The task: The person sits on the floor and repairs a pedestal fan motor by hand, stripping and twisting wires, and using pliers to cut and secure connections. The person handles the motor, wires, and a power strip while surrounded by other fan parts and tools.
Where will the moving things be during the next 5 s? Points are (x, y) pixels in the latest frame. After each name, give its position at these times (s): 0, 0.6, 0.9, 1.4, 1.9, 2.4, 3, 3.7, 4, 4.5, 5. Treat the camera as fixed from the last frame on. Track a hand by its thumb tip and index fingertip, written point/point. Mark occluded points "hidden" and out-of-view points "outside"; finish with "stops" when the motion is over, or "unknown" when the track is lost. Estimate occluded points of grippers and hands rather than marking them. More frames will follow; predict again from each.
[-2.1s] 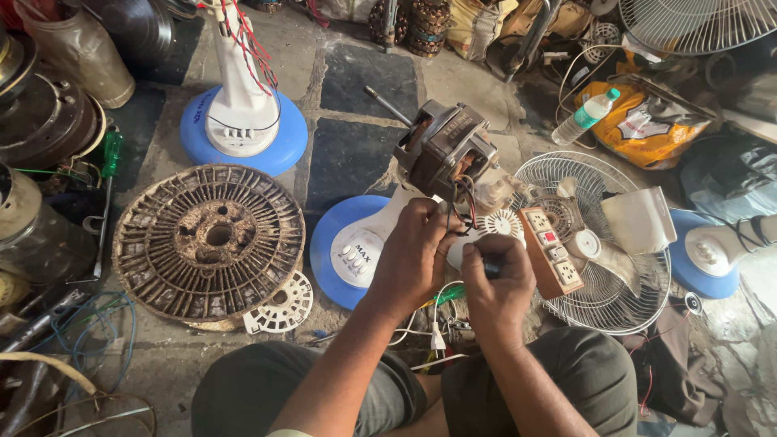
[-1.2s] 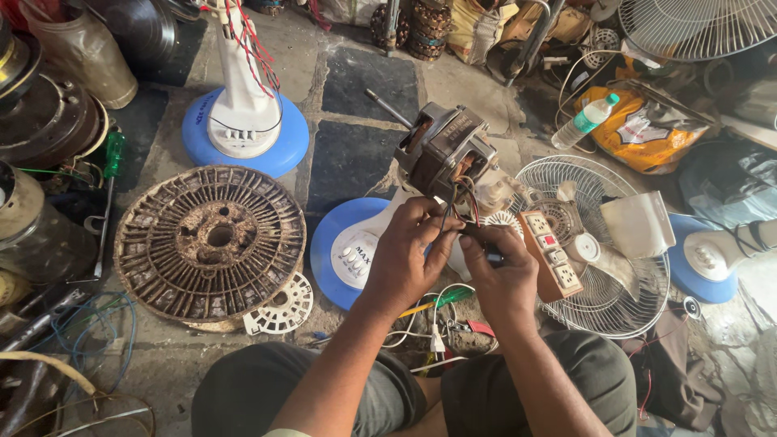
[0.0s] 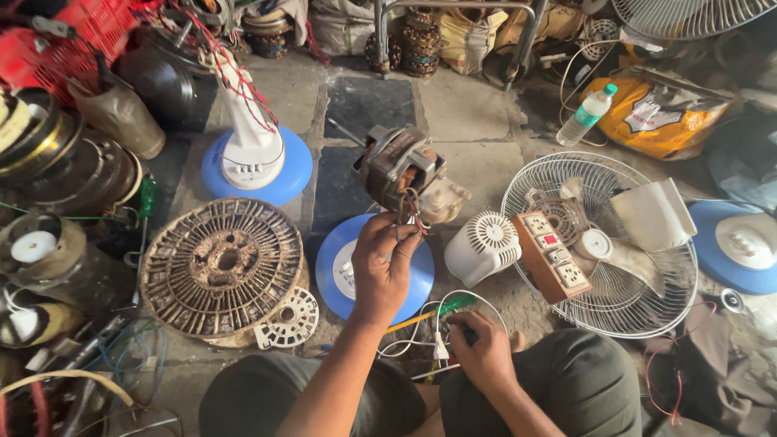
pedestal fan with exposed motor, white stand and blue base: (391, 209) (415, 219) (413, 222) (424, 223) (420, 206) (423, 208) (414, 211) (416, 193) (410, 194) (397, 198) (394, 202)
small black capacitor: (469, 335) (458, 342) (448, 347) (446, 346) (444, 343) hidden hidden hidden hidden hidden hidden
left hand: (415, 236)/(416, 229) (421, 228)/(414, 222) (412, 236)/(409, 225) (366, 191)/(395, 124) (415, 181)/(374, 123) (410, 143)/(375, 101) (398, 119)/(396, 115) (401, 108)/(396, 105) (396, 109)/(392, 105) (393, 106)/(388, 105) (389, 103)/(393, 105)
right hand: (454, 330)/(452, 321) (445, 337)/(445, 327) (438, 346)/(438, 335) (437, 348)/(437, 338) (435, 343)/(435, 335) (444, 278)/(445, 256) (440, 176)/(428, 170) (433, 168)/(418, 163) (425, 177)/(410, 173) (378, 224)/(386, 198) (375, 233)/(403, 199)

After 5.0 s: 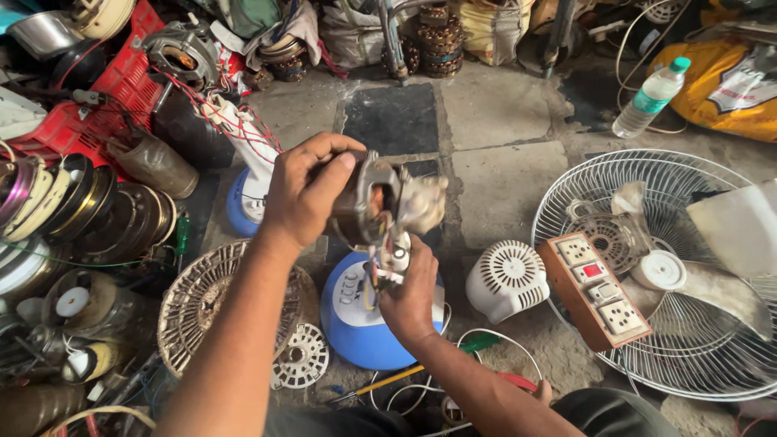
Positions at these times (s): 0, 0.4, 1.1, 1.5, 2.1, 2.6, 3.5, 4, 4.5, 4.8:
pedestal fan with exposed motor, white stand and blue base: (386, 252) (387, 261) (373, 266) (374, 265) (373, 268) (380, 264) (373, 265) (372, 269) stops
left hand: (344, 159)/(356, 155) (335, 179)/(354, 171) (328, 185)/(348, 177) (328, 185)/(348, 178) (331, 185)/(350, 178) (333, 185)/(351, 178) (327, 185)/(347, 178) stops
right hand: (381, 279)/(408, 239) (414, 258)/(404, 227) (422, 234)/(404, 236) (427, 231)/(408, 237) (426, 231)/(408, 242) (423, 236)/(407, 222) (422, 238)/(410, 226) (429, 236)/(409, 221) (419, 244)/(404, 229) (419, 243)/(409, 230)

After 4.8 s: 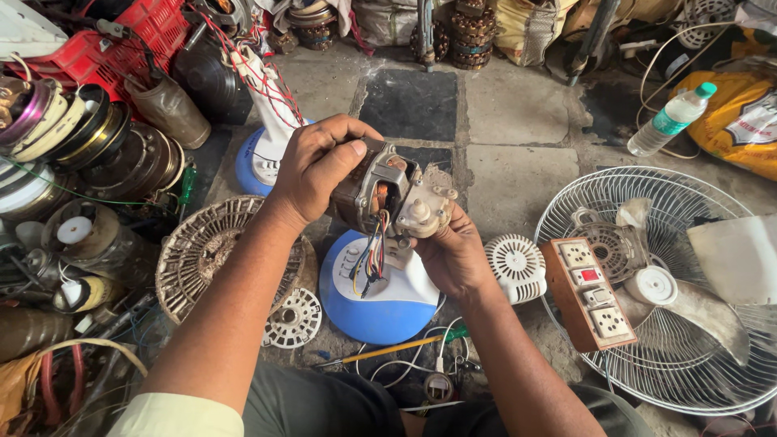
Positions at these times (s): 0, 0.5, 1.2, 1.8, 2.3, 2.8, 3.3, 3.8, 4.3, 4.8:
pedestal fan with exposed motor, white stand and blue base: (384, 240) (388, 242) (394, 234) (394, 238) (403, 240) (411, 233) (399, 220) (346, 218) (313, 203) (305, 199)
left hand: (357, 147)/(375, 145) (357, 146)/(373, 144) (355, 145)/(374, 143) (355, 149)/(374, 146) (424, 248)/(400, 175) (412, 214)/(397, 169) (393, 171)/(365, 125) (319, 155)/(246, 100) (280, 144)/(200, 87) (274, 140)/(190, 83)
right hand: (433, 218)/(425, 205) (412, 238)/(408, 220) (422, 218)/(419, 206) (427, 213)/(423, 201) (440, 208)/(431, 206) (439, 211)/(428, 195) (417, 183)/(404, 174) (351, 172)/(348, 166) (305, 146)/(313, 122) (295, 146)/(303, 125)

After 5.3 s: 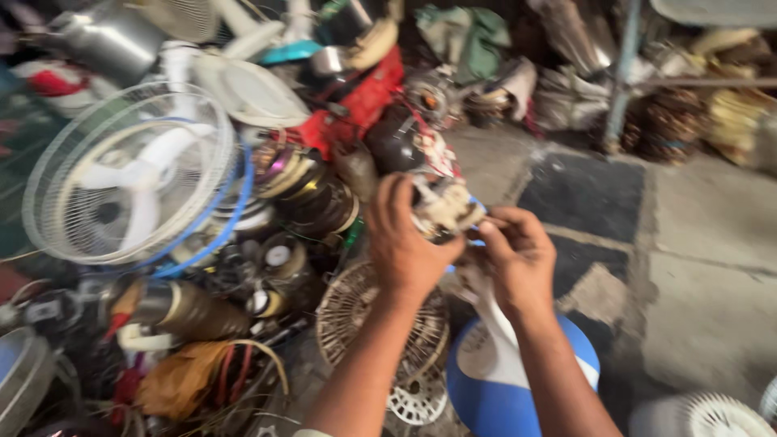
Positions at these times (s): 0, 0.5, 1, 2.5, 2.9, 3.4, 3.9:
pedestal fan with exposed motor, white stand and blue base: (476, 279) (474, 286) (468, 290) (449, 265) stops
left hand: (457, 230)/(406, 177) (463, 242)/(409, 187) (455, 239)/(406, 187) (434, 210)/(378, 170) stops
right hand: (486, 228)/(491, 217) (494, 236)/(500, 222) (489, 236)/(496, 223) (444, 212)/(450, 197) (444, 215)/(448, 199) (441, 215)/(447, 200) (444, 211)/(443, 215)

